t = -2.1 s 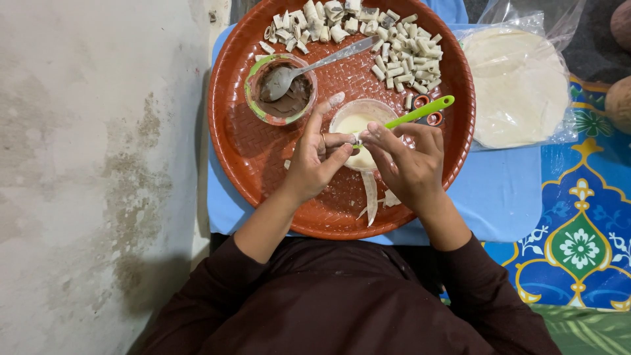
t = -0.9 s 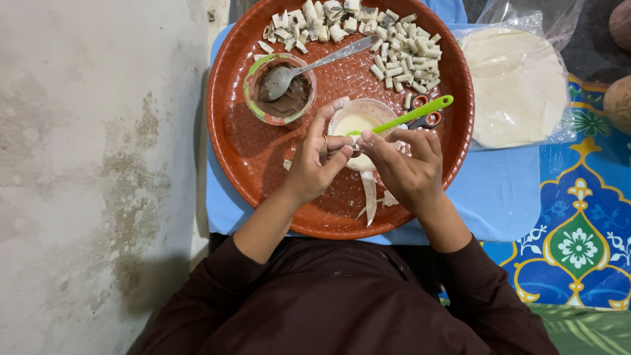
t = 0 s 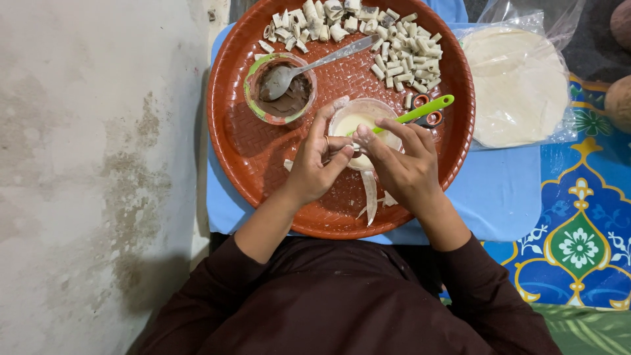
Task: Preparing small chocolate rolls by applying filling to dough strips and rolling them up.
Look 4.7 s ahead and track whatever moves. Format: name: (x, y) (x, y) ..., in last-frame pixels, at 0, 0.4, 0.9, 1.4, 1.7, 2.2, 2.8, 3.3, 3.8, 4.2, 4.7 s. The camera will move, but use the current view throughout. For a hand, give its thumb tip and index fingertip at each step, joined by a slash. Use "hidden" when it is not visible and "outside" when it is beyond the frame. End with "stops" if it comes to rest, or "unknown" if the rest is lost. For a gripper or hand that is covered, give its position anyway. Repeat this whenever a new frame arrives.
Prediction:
green silicone brush: (403, 118) (403, 118) (403, 121) (416, 128) (405, 134) (413, 132) (412, 131) (412, 123) stops
small dough roll: (356, 146) (353, 142) (340, 151) (341, 155) (338, 156) (337, 157) (339, 157) (356, 144) (363, 138) (361, 137) (361, 133)
left hand: (347, 149)/(339, 105) (353, 146)/(338, 101) (341, 153)/(339, 111) (333, 157)/(325, 120) (331, 155)/(322, 121) (329, 154)/(322, 122) (333, 157)/(328, 126) (352, 141)/(350, 108) (355, 139)/(350, 97) (352, 141)/(348, 98) (351, 142)/(344, 99)
right hand: (363, 140)/(363, 130) (360, 146)/(364, 124) (402, 119)/(429, 89) (450, 116)/(439, 115) (431, 117)/(425, 120) (441, 115)/(436, 114) (433, 114)/(433, 113) (373, 144)/(385, 133) (373, 129)/(375, 133) (375, 130)/(374, 140) (365, 130)/(371, 133)

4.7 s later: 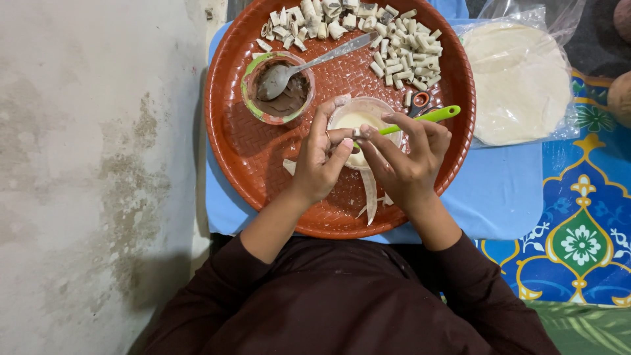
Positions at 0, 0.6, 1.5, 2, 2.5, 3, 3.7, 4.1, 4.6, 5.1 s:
small dough roll: (357, 133) (357, 138) (357, 139) (358, 140) (359, 136) (357, 141) (358, 141) (360, 142) (361, 144) (357, 150)
left hand: (347, 142)/(340, 99) (349, 144)/(339, 102) (345, 148)/(342, 104) (346, 149)/(341, 104) (346, 148)/(341, 112) (346, 148)/(342, 106) (348, 153)/(345, 109) (352, 155)/(356, 106) (356, 159)/(353, 111) (356, 161)/(359, 130)
right hand: (361, 131)/(367, 133) (371, 130)/(366, 138) (368, 133)/(366, 140) (370, 133)/(368, 139) (366, 130)/(367, 133) (368, 133)/(365, 138) (364, 136)/(362, 131) (363, 139)/(362, 136) (362, 151)/(357, 142) (362, 154)/(368, 168)

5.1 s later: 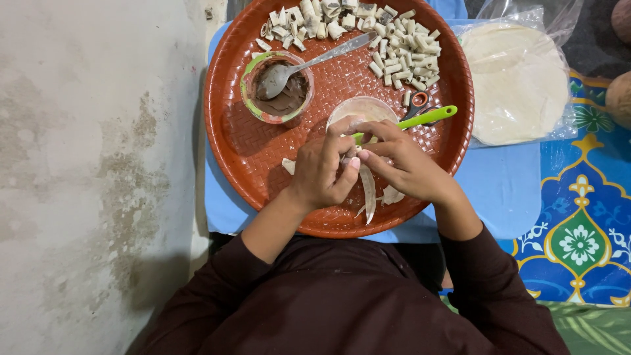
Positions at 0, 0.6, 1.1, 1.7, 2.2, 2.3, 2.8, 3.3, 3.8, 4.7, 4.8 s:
metal spoon: (312, 62) (312, 62) (312, 62) (312, 62) (312, 62) (312, 62) (312, 62) (312, 62) (312, 62) (289, 63) (289, 60)
small dough roll: (357, 150) (358, 159) (359, 155) (367, 150) (403, 96) (437, 39) hidden hidden hidden hidden hidden
pale dough strip: (289, 166) (289, 166) (289, 166) (289, 166) (289, 166) (293, 165) (307, 161) (310, 167) (313, 167) (304, 142) (304, 141)
left hand: (355, 162)/(359, 130) (352, 166)/(354, 151) (355, 158)/(352, 130) (366, 150)/(361, 145) (348, 138)/(351, 131) (342, 142)/(344, 135) (304, 171)/(291, 146) (300, 170)/(299, 160) (304, 174)/(305, 166) (303, 157)/(300, 126) (303, 158)/(302, 123)
right hand: (362, 154)/(368, 168) (349, 178)/(353, 175) (357, 169)/(344, 166) (362, 168)/(358, 164) (401, 98)/(405, 93) (442, 48)/(446, 44) (432, 30)/(438, 10) (464, 36)/(476, 12) (381, 67)/(403, 16) (313, 59)/(325, 43) (307, 64)/(322, 51)

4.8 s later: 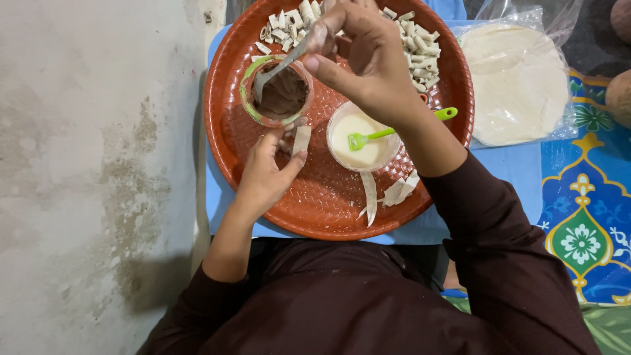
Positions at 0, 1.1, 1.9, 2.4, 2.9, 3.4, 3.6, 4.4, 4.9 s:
metal spoon: (286, 61) (302, 93) (312, 69) (352, 54) (297, 93) (290, 99) (332, 60) (401, 95) (402, 122)
pale dough strip: (302, 141) (297, 144) (296, 148) (298, 149) (298, 152) (294, 150) (293, 153) (303, 153) (307, 148)
left hand: (302, 158)/(301, 123) (299, 160)/(298, 126) (295, 158)/(293, 137) (298, 161)/(293, 132) (304, 159)/(294, 141) (300, 160)/(288, 146) (295, 164)/(292, 135) (293, 158)/(286, 141) (305, 152)/(302, 136)
right hand: (303, 64)/(317, 51) (302, 98)/(305, 93) (325, 49)/(319, 54) (401, 23)/(380, 32) (291, 100)/(297, 98) (288, 109)/(296, 108) (358, 40)/(346, 47) (468, 72)/(449, 81) (470, 103)/(447, 112)

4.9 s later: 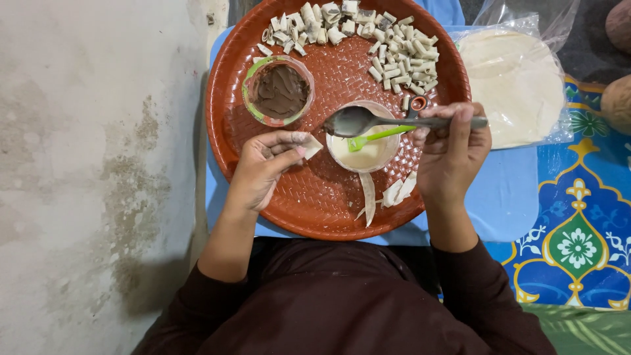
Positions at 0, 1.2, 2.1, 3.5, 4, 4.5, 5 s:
metal spoon: (404, 122) (392, 143) (344, 84) (320, 78) stops
pale dough strip: (310, 147) (334, 148) (336, 145) (331, 146) (336, 151) stops
left hand: (307, 151)/(304, 135) (320, 150)/(320, 128) (327, 152)/(316, 133) (326, 151)/(302, 157) (325, 156)/(298, 157) (331, 156)/(306, 156) (330, 158)/(305, 158)
right hand: (472, 105)/(449, 113) (455, 141)/(446, 146) (406, 66)/(376, 67) (374, 139)/(338, 144) (382, 141)/(343, 142) (387, 137)/(343, 144) (383, 135)/(345, 141)

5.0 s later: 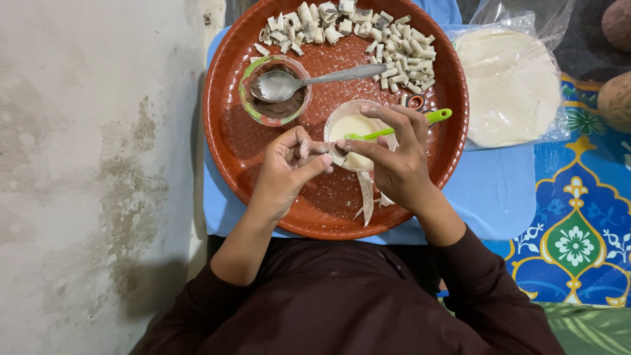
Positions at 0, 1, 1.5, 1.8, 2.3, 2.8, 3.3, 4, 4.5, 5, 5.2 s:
left hand: (327, 158)/(302, 158) (330, 151)/(326, 135) (329, 153)/(328, 131) (324, 151)/(327, 130) (328, 154)/(329, 126) (335, 157)/(324, 124) (331, 153)/(319, 123) (331, 154)/(321, 126) (327, 150)/(320, 124) (328, 153)/(328, 127) (323, 152)/(323, 124)
right hand: (380, 134)/(343, 141) (346, 157)/(359, 151) (348, 149)/(351, 150) (349, 153)/(356, 155) (351, 151)/(374, 134) (344, 150)/(385, 105) (347, 159)/(361, 139) (347, 149)/(355, 131) (347, 149)/(349, 139) (345, 149)/(348, 137) (340, 154)/(343, 138)

